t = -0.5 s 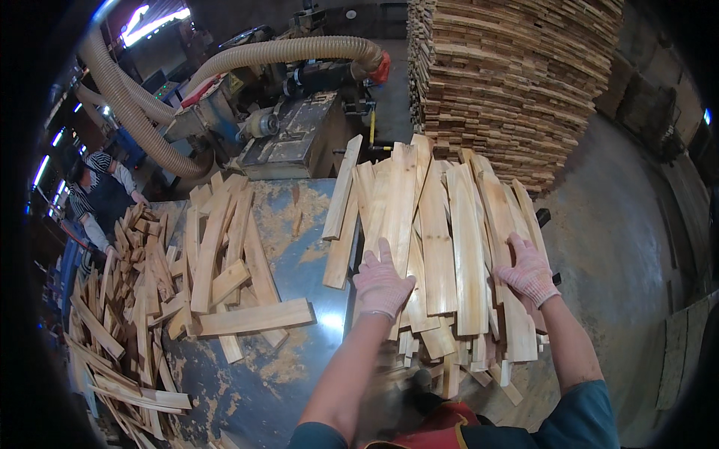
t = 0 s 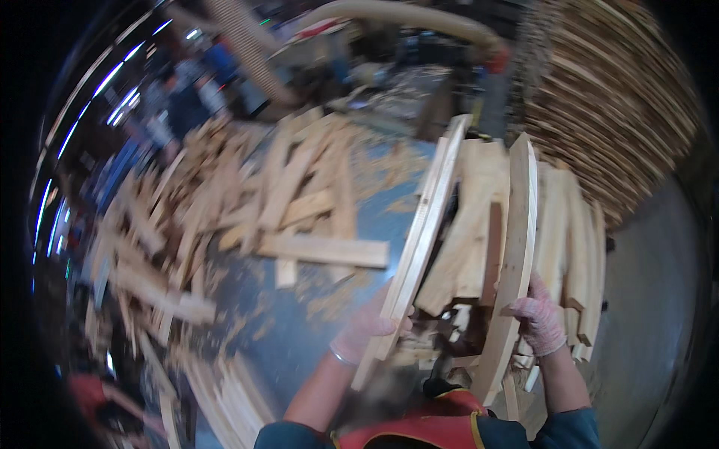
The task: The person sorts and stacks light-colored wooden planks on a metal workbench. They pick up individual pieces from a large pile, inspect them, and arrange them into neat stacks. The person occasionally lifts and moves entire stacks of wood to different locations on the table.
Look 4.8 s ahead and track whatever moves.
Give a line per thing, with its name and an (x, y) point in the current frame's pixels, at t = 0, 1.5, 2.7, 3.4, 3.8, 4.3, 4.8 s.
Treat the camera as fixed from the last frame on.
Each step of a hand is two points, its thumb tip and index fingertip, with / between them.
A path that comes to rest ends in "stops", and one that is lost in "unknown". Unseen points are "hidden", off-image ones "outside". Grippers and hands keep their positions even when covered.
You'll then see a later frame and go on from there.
bunch of long pale planks: (418, 241) (229, 419) hidden hidden hidden hidden hidden
bunch of light wooden planks: (515, 264) (291, 383) hidden hidden hidden hidden hidden
long pale plank: hidden hidden (435, 261) (478, 220) (445, 137) (443, 158) (426, 186)
short whitish plank: (446, 153) (446, 153) (446, 153) (446, 153) (446, 153) (448, 154) (435, 186)
left hand: (393, 327)/(408, 286) outside outside/(241, 441) (454, 302)/(429, 268) (428, 198)/(408, 177) (440, 205)/(419, 185) (430, 233)/(415, 212)
right hand: (515, 306)/(513, 260) (283, 388)/(287, 376) (377, 382)/(384, 358) (553, 239)/(565, 218) (545, 259)/(560, 226) (549, 265)/(563, 228) (553, 248)/(562, 212)

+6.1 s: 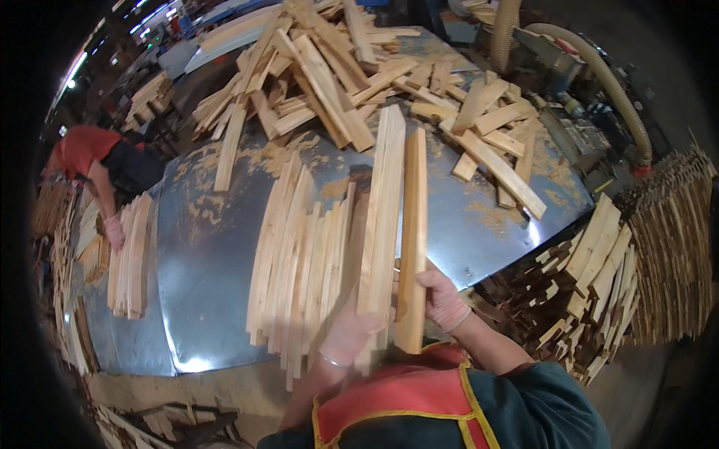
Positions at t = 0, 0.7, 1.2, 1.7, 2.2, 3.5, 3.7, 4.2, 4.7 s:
wide stack of aligned planks: (299, 269) (337, 265) (357, 222) (357, 222) (357, 222) (334, 263) (337, 272) (345, 289) (337, 319)
wide pale plank: (497, 168) (497, 168) (490, 166) (409, 210) (404, 217) hidden hidden hidden hidden
yellowish plank with knot: (472, 128) (472, 128) (472, 128) (467, 129) (449, 190) hidden hidden hidden hidden
light tan plank: hidden (402, 235) (419, 198) (416, 198) (411, 202) hidden hidden hidden hidden
narrow bundle of pale planks: (267, 247) (267, 247) (267, 247) (267, 247) (267, 247) (213, 284) (209, 301) stops
left hand: (384, 317)/(380, 281) (415, 326)/(388, 295) (445, 266)/(434, 254) (433, 266)/(430, 258) (424, 275)/(413, 265) (247, 277)/(241, 275) (264, 281)/(252, 292) (276, 297)/(269, 302) (298, 343)/(288, 336)
right hand: (422, 274)/(399, 257) (394, 280)/(402, 254) (500, 196)/(509, 176) (498, 156)/(504, 138) (478, 244)/(488, 219) (390, 293)/(415, 265) (391, 297)/(410, 265) (405, 289)/(417, 258) (425, 296)/(436, 279)

